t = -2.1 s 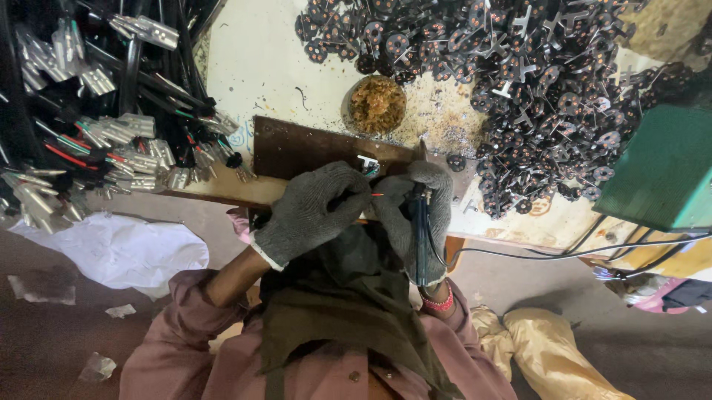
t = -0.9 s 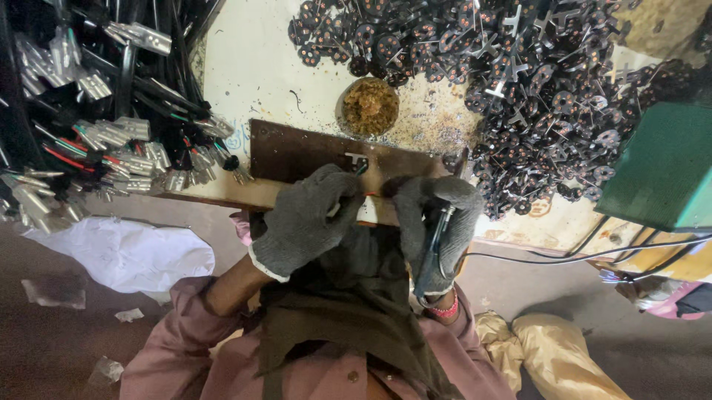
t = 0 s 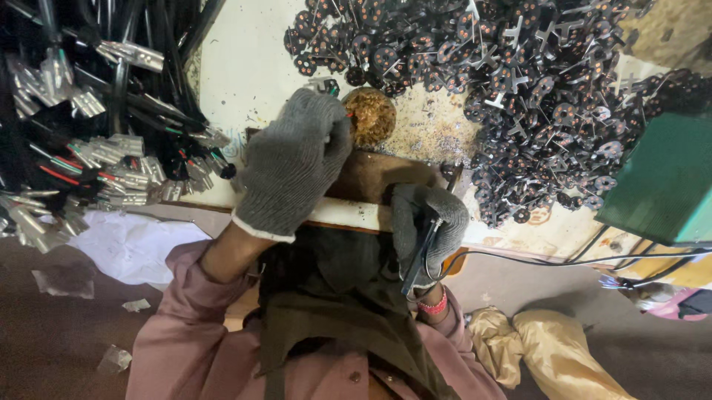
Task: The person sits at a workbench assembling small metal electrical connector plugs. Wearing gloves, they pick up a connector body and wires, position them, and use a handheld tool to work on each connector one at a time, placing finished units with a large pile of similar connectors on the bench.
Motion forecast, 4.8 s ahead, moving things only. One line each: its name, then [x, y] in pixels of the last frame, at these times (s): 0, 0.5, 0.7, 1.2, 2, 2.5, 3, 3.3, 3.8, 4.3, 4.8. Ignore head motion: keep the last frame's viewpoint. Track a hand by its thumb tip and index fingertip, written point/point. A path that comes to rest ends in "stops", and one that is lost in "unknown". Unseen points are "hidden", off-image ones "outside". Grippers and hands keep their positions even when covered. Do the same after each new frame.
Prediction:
blue-handled soldering iron: [433, 231] [399, 227] [397, 226] [397, 227] [415, 248] [400, 250] [406, 247] [409, 248] [407, 250] stops
black cable with red and green wires: [348, 113] [364, 216] [369, 213] [370, 191] [367, 185] [367, 186] hidden hidden hidden hidden hidden
black connector disc with metal tab: [325, 87] [365, 184] [366, 181] [370, 184] stops
left hand: [347, 125]/[339, 120] [357, 216]/[355, 206] [354, 216]/[360, 197] [360, 197]/[356, 188] [363, 192]/[357, 181] [365, 213]/[362, 187] [366, 190]/[360, 184] [367, 192]/[359, 186] stops
right hand: [399, 197]/[429, 195] [373, 201]/[386, 184] [383, 200]/[386, 185] [366, 203]/[387, 183] [386, 218]/[403, 203] [382, 227]/[392, 222] stops

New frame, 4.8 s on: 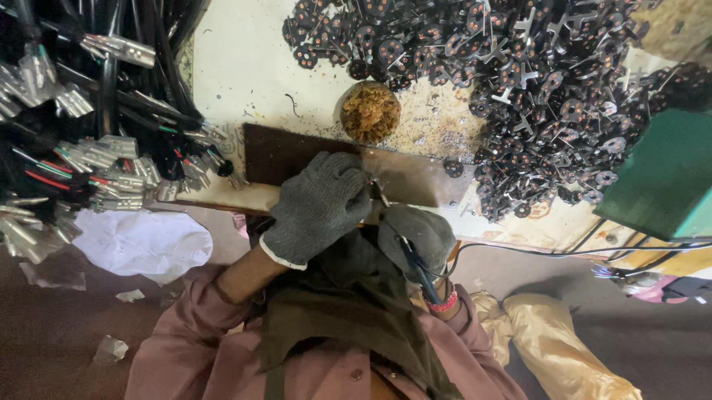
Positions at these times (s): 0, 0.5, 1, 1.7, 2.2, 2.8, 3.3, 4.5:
blue-handled soldering iron: [404, 242] [421, 223] [442, 225] [442, 219] [422, 225] [424, 224] [450, 212] [440, 212]
black cable with red and green wires: hidden hidden hidden [240, 220] [238, 225] [331, 193] hidden hidden
black connector disc with metal tab: [370, 181] [358, 175] [345, 169] [347, 169] [363, 174] [365, 182] hidden hidden
black connector disc with metal tab: [453, 168] [453, 168] [428, 179] [413, 178] [410, 173] [405, 166] hidden hidden
left hand: [365, 191]/[357, 183] [334, 177]/[331, 174] [338, 173]/[333, 172] [342, 172]/[333, 172] [358, 184]/[351, 178] [320, 202]/[311, 180] [429, 181]/[452, 138] [58, 144]/[21, 118]
right hand: [381, 226]/[393, 217] [377, 218]/[388, 196] [423, 191]/[428, 187] [409, 186]/[435, 178] [411, 193]/[415, 181] [390, 194]/[421, 196] [422, 184]/[441, 178] [423, 188]/[434, 179]

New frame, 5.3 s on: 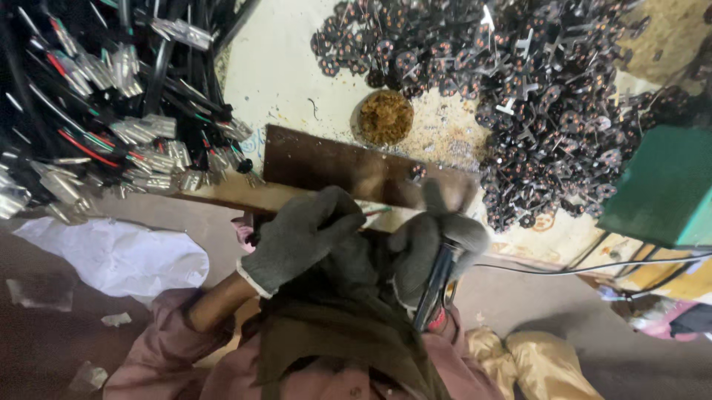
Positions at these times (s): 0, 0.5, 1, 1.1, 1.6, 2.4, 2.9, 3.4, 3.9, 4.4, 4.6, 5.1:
blue-handled soldering iron: [447, 253] [424, 236] [429, 245] [435, 244] [410, 245] [431, 245] [430, 228] [411, 228] [423, 256] [416, 230] [428, 227] [397, 242]
black cable with red and green wires: [370, 212] [369, 213] [364, 205] [364, 214] [366, 214] [375, 222] [367, 133] [350, 184] [371, 190] [337, 182] [340, 178] [303, 185]
black connector disc with metal tab: [417, 173] [417, 173] [417, 173] [417, 173] [417, 173] [417, 173] [410, 181] [381, 185] [379, 184] [379, 184] hidden hidden
left hand: [357, 222]/[350, 213] [353, 222]/[354, 210] [346, 218]/[348, 209] [352, 221]/[351, 213] [356, 223]/[362, 211] [370, 233]/[369, 229] [363, 143]/[353, 134] [347, 186]/[341, 179] [371, 200]/[362, 197] [327, 185]/[323, 178] [327, 181]/[322, 174] [329, 175]/[326, 168]
right hand: [426, 228]/[425, 215] [379, 218]/[410, 202] [394, 226]/[420, 208] [395, 228]/[416, 209] [376, 240]/[397, 214] [386, 232]/[422, 212] [401, 198]/[431, 195] [380, 194]/[407, 188] [407, 241]/[412, 231] [394, 204]/[412, 198] [393, 200]/[414, 190] [361, 255]/[386, 219]

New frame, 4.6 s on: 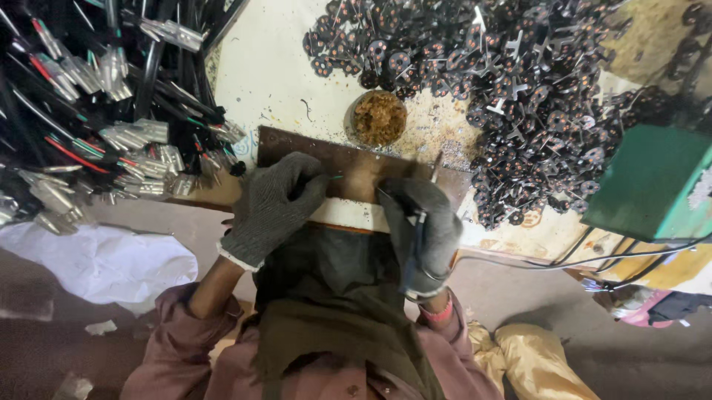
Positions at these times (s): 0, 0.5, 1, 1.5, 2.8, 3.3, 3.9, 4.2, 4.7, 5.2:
blue-handled soldering iron: [421, 224] [392, 241] [500, 282] [471, 263] [452, 236] [426, 222] [454, 241] [424, 225] [419, 247] [406, 245]
black cable with red and green wires: [333, 177] [295, 185] [325, 176] [327, 175] [336, 177] [337, 177] [335, 178] [345, 181] [364, 184] [362, 186]
black connector disc with metal tab: hidden hidden hidden hidden hidden [400, 184] [397, 183] [393, 186] [368, 179] [368, 179]
left hand: [320, 180]/[315, 173] [322, 174]/[318, 167] [313, 180]/[310, 174] [316, 177]/[312, 173] [323, 180]/[316, 175] [324, 180]/[319, 173] [322, 181]/[318, 173] [335, 183]/[328, 176] [358, 192]/[349, 188] [359, 192]/[348, 191]
right hand: [386, 198]/[407, 188] [357, 254]/[381, 218] [492, 246]/[513, 246] [471, 206]/[487, 208] [429, 187]/[449, 176] [404, 196]/[414, 178] [428, 208]/[444, 204] [401, 199]/[408, 190] [385, 231]/[406, 209] [375, 234]/[391, 221]

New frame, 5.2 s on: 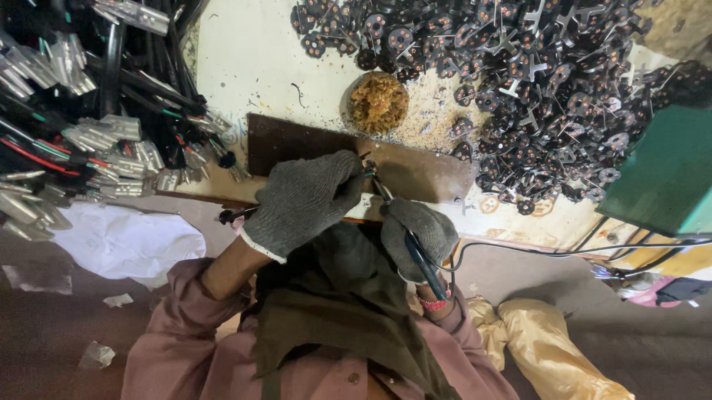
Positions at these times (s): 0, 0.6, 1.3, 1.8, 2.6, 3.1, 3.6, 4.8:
blue-handled soldering iron: [408, 236] hidden hidden [405, 240] [401, 235] [399, 240] [402, 236] [438, 228]
black cable with red and green wires: [363, 173] [252, 212] stops
black connector disc with metal tab: [368, 167] [368, 167] [374, 170] [372, 170] [372, 170] [371, 172] [374, 167] [377, 178]
left hand: [359, 181]/[347, 179] [361, 182]/[358, 174] [363, 184]/[358, 173] [361, 181]/[358, 172] [364, 185]/[362, 175] [363, 187]/[359, 177] [363, 178]/[363, 167] [371, 192]/[365, 185]

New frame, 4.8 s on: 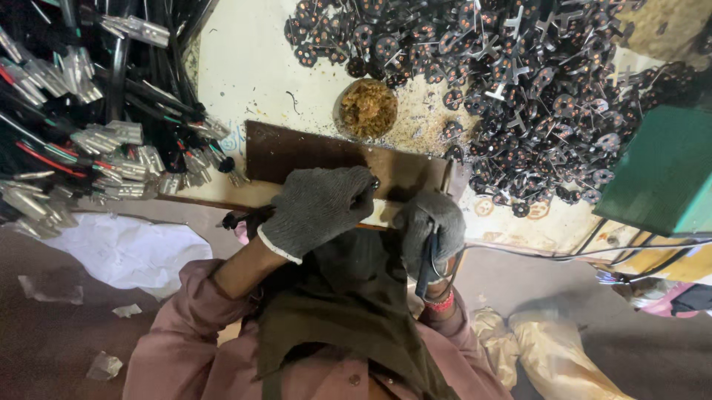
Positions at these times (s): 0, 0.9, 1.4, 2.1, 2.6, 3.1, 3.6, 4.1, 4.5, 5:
blue-handled soldering iron: [434, 231] [398, 230] [420, 228] [435, 219] [434, 221] [436, 231] [438, 223] [419, 228] [402, 226] [399, 224]
black cable with red and green wires: [251, 218] [356, 189] [362, 196] [370, 201] [374, 200] [351, 168] [352, 112] [347, 183] [364, 207] [374, 208]
black connector disc with metal tab: [373, 183] [363, 179] [351, 163] [359, 175] [367, 177] [337, 144] [326, 78] [331, 151] [370, 180] hidden
left hand: [368, 196]/[362, 190] [347, 189]/[344, 179] [351, 200]/[348, 190] [358, 208]/[359, 198] [365, 206]/[367, 205] [349, 175]/[342, 168] [350, 124]/[341, 117] [334, 187]/[332, 181] [349, 203]/[357, 190] [364, 208]/[368, 196]
right hand: [415, 210]/[417, 198] [364, 213]/[374, 193] [374, 217]/[407, 196] [396, 191]/[419, 178] [386, 203]/[397, 192] [399, 200]/[432, 201] [404, 192]/[426, 187] [384, 197]/[406, 191] [366, 204]/[385, 189] [362, 206]/[385, 179]

